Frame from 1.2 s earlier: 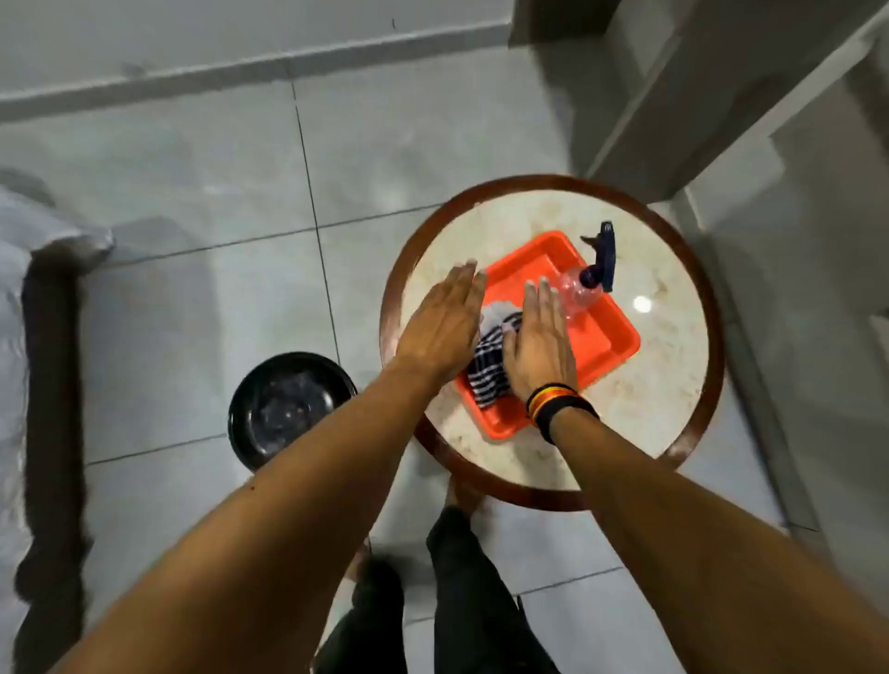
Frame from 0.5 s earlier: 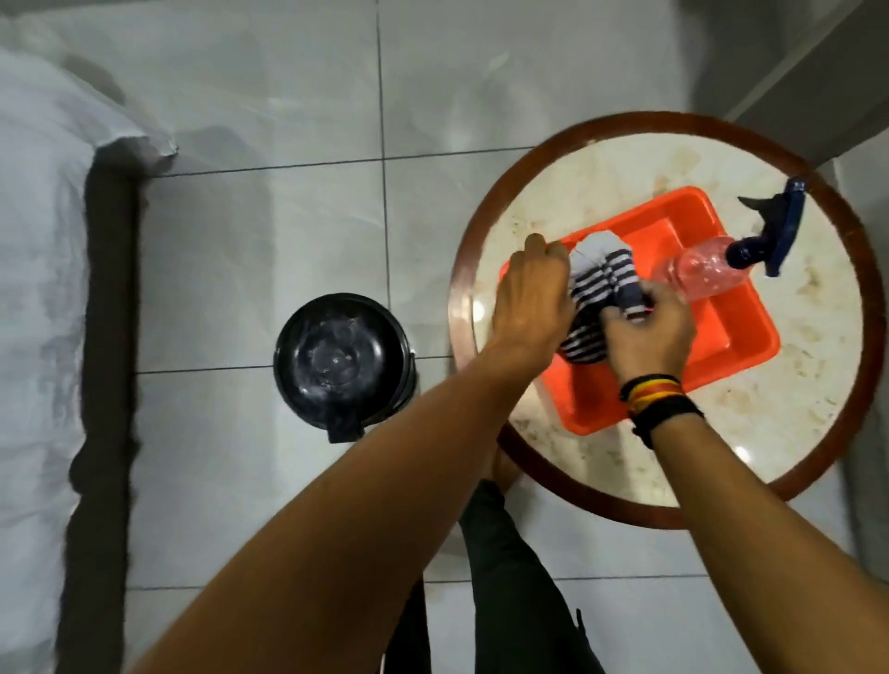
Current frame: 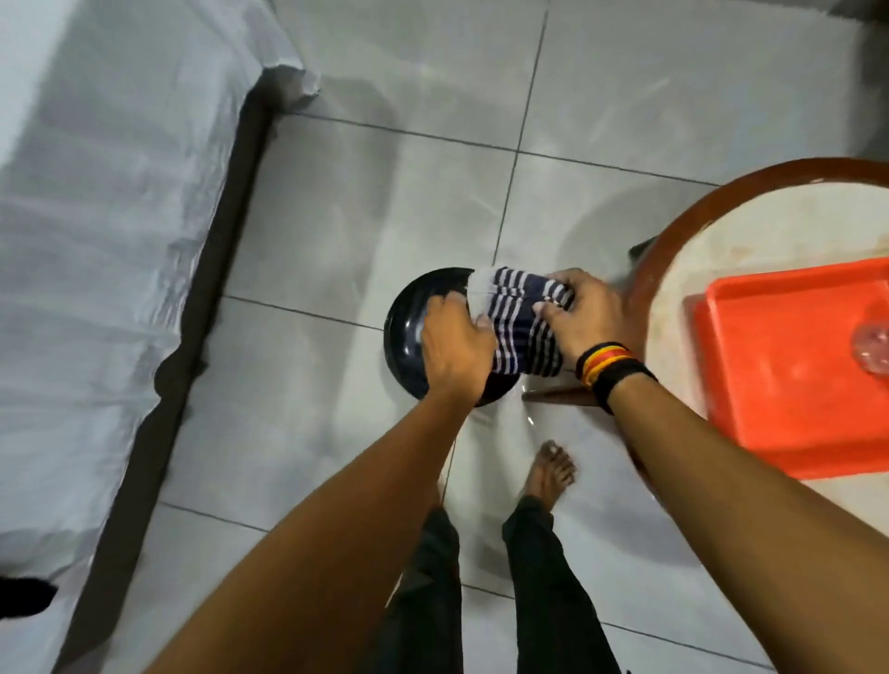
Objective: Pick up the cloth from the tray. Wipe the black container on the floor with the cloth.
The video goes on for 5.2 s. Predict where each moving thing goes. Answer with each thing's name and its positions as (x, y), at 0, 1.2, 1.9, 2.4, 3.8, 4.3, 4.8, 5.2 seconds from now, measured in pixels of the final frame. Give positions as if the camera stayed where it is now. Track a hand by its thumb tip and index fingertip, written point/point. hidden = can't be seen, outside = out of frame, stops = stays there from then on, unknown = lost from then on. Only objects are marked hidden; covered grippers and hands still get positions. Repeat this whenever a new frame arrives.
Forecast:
striped cloth: (520, 321) (443, 341) (429, 318) (484, 325) (481, 366) (478, 318) (474, 270) (468, 353)
round black container: (447, 336) (452, 332) (451, 331) (450, 331) (456, 334) (452, 316) (448, 298) (438, 307)
left hand: (481, 315)/(469, 315) (455, 406)/(402, 368) (460, 405)/(407, 359) (461, 410)/(408, 359) (471, 405)/(413, 355) unknown
right hand: (537, 308)/(541, 287) (434, 361)/(419, 328) (416, 334)/(401, 311) (469, 318)/(497, 297) (473, 378)/(492, 349) unknown

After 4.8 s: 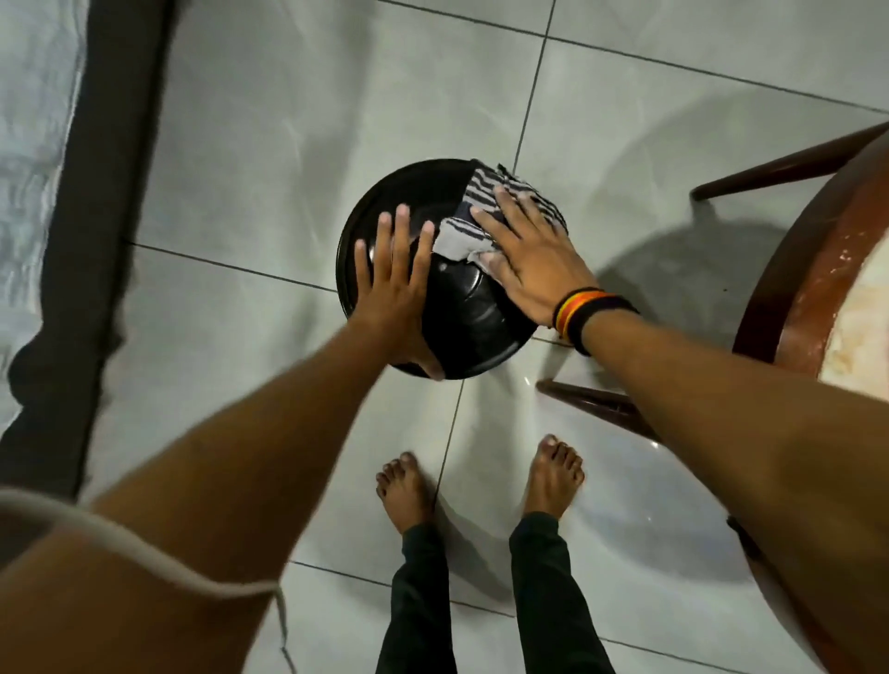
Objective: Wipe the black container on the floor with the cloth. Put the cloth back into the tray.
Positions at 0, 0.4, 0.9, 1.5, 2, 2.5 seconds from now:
striped cloth: (495, 220) (480, 359) (444, 216) (477, 329) (453, 313) (616, 351)
round black container: (450, 268) (432, 283) (433, 285) (436, 286) (435, 299) (435, 299)
left hand: (449, 377)/(415, 221) (460, 379)/(402, 254) (465, 389)/(403, 255) (463, 372)/(404, 247) (452, 306)/(409, 289) (595, 341)/(589, 319)
right hand: (487, 254)/(481, 210) (448, 398)/(464, 356) (430, 235)/(412, 195) (441, 375)/(452, 321) (456, 328)/(502, 326) (684, 334)/(697, 331)

